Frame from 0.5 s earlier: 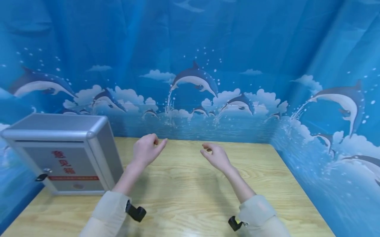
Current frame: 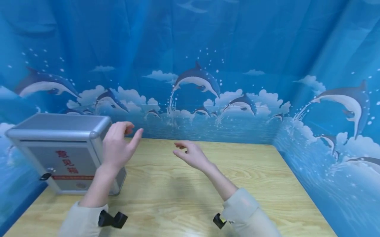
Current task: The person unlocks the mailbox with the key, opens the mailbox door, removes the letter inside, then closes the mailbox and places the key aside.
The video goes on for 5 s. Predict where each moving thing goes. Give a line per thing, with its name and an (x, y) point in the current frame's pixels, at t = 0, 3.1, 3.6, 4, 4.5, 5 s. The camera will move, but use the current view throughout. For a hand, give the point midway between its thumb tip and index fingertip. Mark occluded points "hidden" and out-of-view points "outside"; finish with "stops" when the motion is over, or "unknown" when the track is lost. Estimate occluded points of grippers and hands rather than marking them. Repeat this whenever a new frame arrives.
silver mailbox with red lettering: (69, 156) (74, 157) (77, 155) (85, 148) (103, 135) (121, 129)
black-headed keys: (46, 176) (49, 177) (51, 174) (57, 165) (77, 152) (98, 146)
right hand: (173, 147) (107, 154) (108, 151) (116, 144) (134, 134) (152, 129)

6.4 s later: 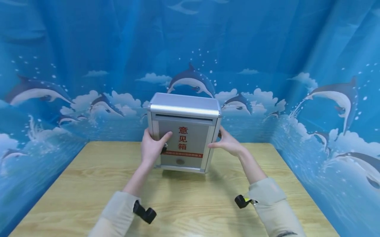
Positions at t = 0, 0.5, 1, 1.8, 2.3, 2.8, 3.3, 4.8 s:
silver mailbox with red lettering: (183, 134) (197, 139) (202, 141) stops
black-headed keys: (164, 149) (178, 153) (185, 156) stops
left hand: (162, 130) (176, 134) (182, 138) (182, 138) (180, 138) (175, 132) (174, 118) (183, 120)
right hand: (209, 133) (222, 136) (226, 140) (224, 141) (225, 141) (226, 147) (227, 155) (185, 158)

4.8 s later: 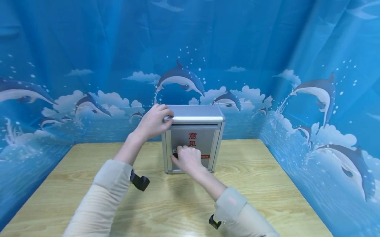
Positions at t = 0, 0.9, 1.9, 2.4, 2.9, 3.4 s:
black-headed keys: (176, 155) (174, 154) (176, 152) (178, 156) (181, 165) (190, 175)
right hand: (176, 157) (175, 159) (176, 157) (175, 161) (179, 170) (190, 178)

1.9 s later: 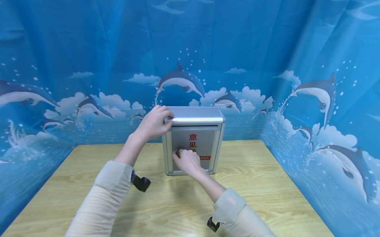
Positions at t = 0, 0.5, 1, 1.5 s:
black-headed keys: (177, 153) (178, 157) (181, 166) (190, 176)
right hand: (177, 158) (175, 162) (179, 171) (190, 179)

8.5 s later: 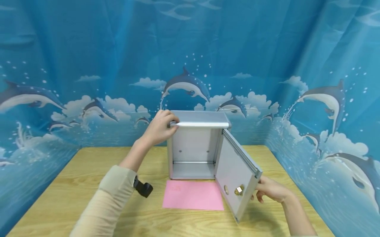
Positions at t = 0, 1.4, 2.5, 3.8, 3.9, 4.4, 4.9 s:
black-headed keys: hidden (197, 182) (183, 160) stops
right hand: (246, 185) (196, 187) (179, 165) (177, 163) stops

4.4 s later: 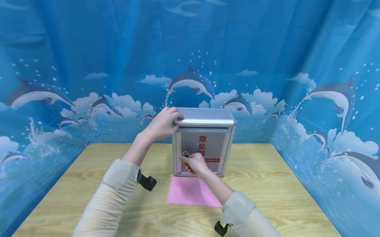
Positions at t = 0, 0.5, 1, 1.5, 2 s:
black-headed keys: (186, 155) (187, 156) (187, 157) (188, 158) (194, 169)
right hand: (181, 162) (181, 160) (181, 158) (180, 160) (190, 174)

